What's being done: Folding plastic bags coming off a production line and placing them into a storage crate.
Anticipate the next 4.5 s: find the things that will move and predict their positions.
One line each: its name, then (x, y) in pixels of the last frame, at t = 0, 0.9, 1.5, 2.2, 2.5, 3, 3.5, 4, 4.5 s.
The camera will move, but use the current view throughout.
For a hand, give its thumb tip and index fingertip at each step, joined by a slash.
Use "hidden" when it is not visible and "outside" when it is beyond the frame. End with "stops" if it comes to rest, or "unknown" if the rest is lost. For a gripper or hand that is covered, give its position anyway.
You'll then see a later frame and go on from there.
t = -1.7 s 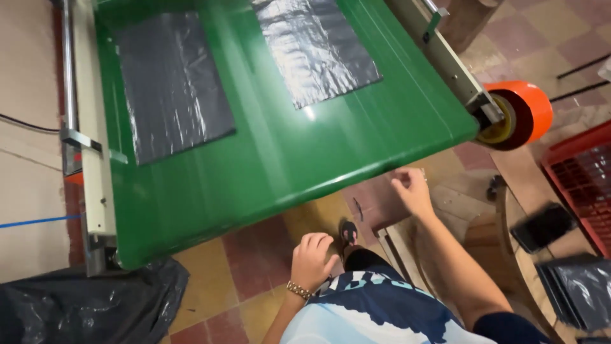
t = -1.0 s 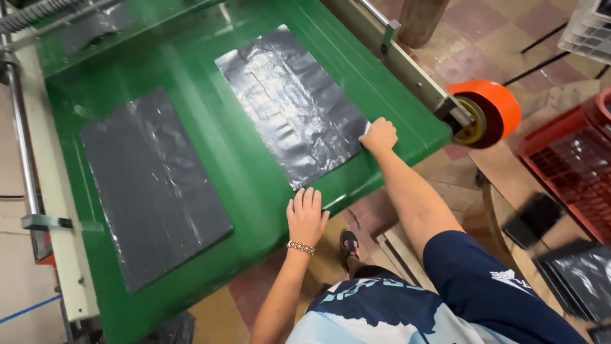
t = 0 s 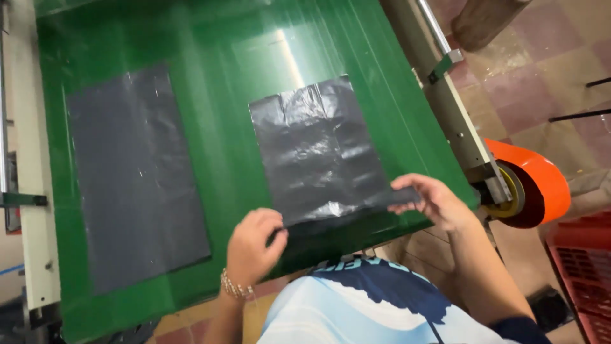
dark gray plastic bag: (318, 153) (323, 156) (324, 169) (331, 171) (327, 175) (345, 175) (359, 173) stops
left hand: (283, 230)/(281, 229) (285, 146)/(276, 142) (245, 166)/(272, 163) (333, 180)/(317, 158) (320, 204)/(287, 175) (333, 233)/(322, 229) (331, 158)/(323, 164) (319, 170)/(310, 166) (199, 272)/(173, 260)
right hand: (433, 191)/(393, 188) (336, 109)/(340, 95) (376, 161)/(376, 157) (308, 180)/(310, 150) (340, 164)/(351, 128) (335, 222)/(326, 211) (376, 187)/(370, 181) (404, 188)/(405, 182) (203, 237)/(195, 225)

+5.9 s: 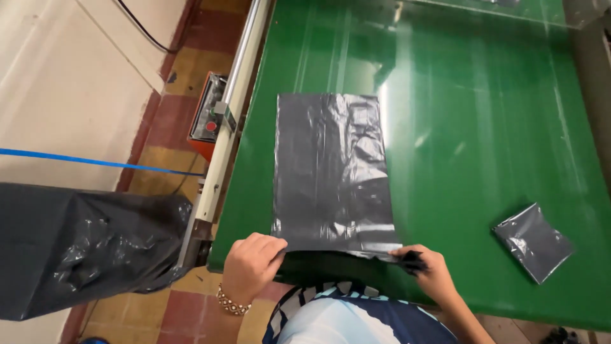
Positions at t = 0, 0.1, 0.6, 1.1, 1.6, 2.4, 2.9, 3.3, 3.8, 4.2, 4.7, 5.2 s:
dark gray plastic bag: (332, 177) (332, 183) (324, 168) (326, 173) (324, 192) (317, 190) (338, 209) (344, 200) (382, 211) (499, 232) (489, 231) (534, 265)
left hand: (280, 249)/(284, 247) (285, 240)/(286, 240) (282, 120)/(279, 118) (303, 141)/(306, 148) (256, 164)/(273, 165) (295, 221)/(289, 192) (324, 188)/(330, 211) (339, 185)/(330, 180) (408, 214)/(406, 208) (524, 216)/(518, 211) (521, 219)/(512, 207) (575, 279)/(580, 266)
right hand: (401, 263)/(397, 255) (403, 261)/(402, 251) (364, 132)/(372, 130) (358, 130)/(362, 124) (378, 201)/(373, 197) (355, 194)/(373, 163) (345, 242)/(336, 228) (366, 214)/(363, 218) (405, 229)/(414, 218) (572, 261)/(604, 252) (556, 253)/(578, 240) (593, 291)/outside

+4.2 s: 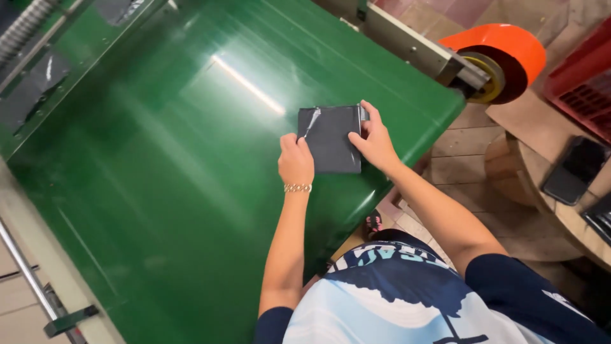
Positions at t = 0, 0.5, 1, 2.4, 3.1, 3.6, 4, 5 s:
dark gray plastic bag: (330, 140) (339, 131) (370, 144) outside hidden hidden hidden hidden
stack of folded gray plastic bags: (601, 218) (601, 218) (601, 218) (601, 218) outside outside outside outside
left hand: (300, 139)/(296, 139) (318, 127)/(306, 126) (363, 147)/(353, 138) outside/(610, 205) outside/(599, 182) outside outside unknown
right hand: (353, 135)/(362, 103) (356, 127)/(360, 98) (366, 154)/(366, 98) outside outside outside outside outside

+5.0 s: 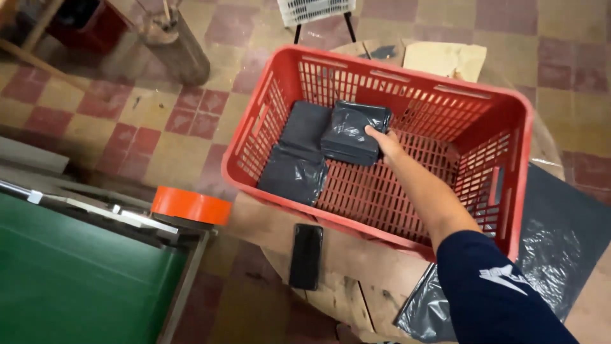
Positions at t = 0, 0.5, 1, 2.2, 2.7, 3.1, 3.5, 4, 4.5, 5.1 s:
dark gray plastic bag: hidden (5, 341) (5, 341) outside outside outside outside outside (17, 343) outside
right hand: (363, 125)/(375, 126) (373, 133)/(391, 140) (241, 235)/(238, 218) (73, 292)/(92, 295) (90, 335)/(100, 308) outside/(46, 315) outside outside/(0, 297) (34, 292)/(42, 269) (8, 333)/outside

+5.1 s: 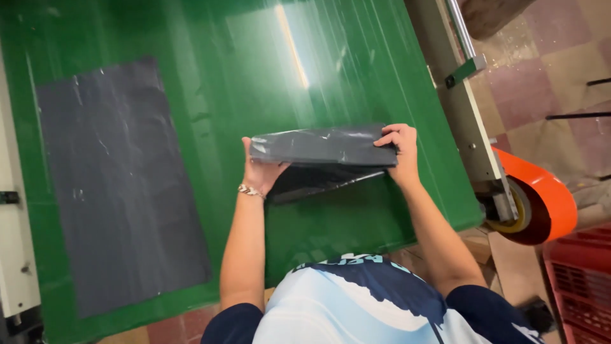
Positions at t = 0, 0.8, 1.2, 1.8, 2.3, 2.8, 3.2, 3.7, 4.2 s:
dark gray plastic bag: (323, 158) (326, 160) (328, 157) (364, 168) (370, 166) (365, 167) stops
dark gray plastic bag: (122, 186) (122, 186) (122, 186) (122, 186) (122, 186) (122, 186) (109, 184) (108, 192) (111, 221)
left hand: (243, 136)/(274, 134) (278, 196)/(280, 191) (288, 188)/(287, 195) (334, 144)/(338, 172) (344, 163)/(328, 148) (209, 276)/(179, 265) (174, 273)/(156, 268) (97, 297)/(95, 287) (34, 312)/(30, 309)
right hand: (376, 146)/(378, 145) (384, 169)/(379, 162) (346, 186)/(333, 169) (365, 208)/(357, 208) (400, 196)/(395, 189) (212, 265)/(204, 247) (177, 268)/(162, 243) (138, 278)/(137, 274) (192, 265)/(195, 274)

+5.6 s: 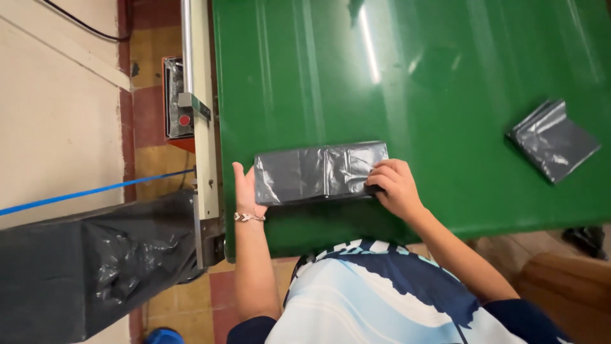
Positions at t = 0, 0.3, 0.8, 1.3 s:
dark gray plastic bag: (322, 173) (324, 175) (318, 175) (340, 193)
left hand: (238, 162)/(266, 157) (287, 172)/(269, 154) (296, 213)/(277, 177) (343, 209)/(338, 211)
right hand: (373, 183)/(367, 183) (351, 204)/(349, 185) (354, 176)/(371, 139) (344, 239)/(332, 228)

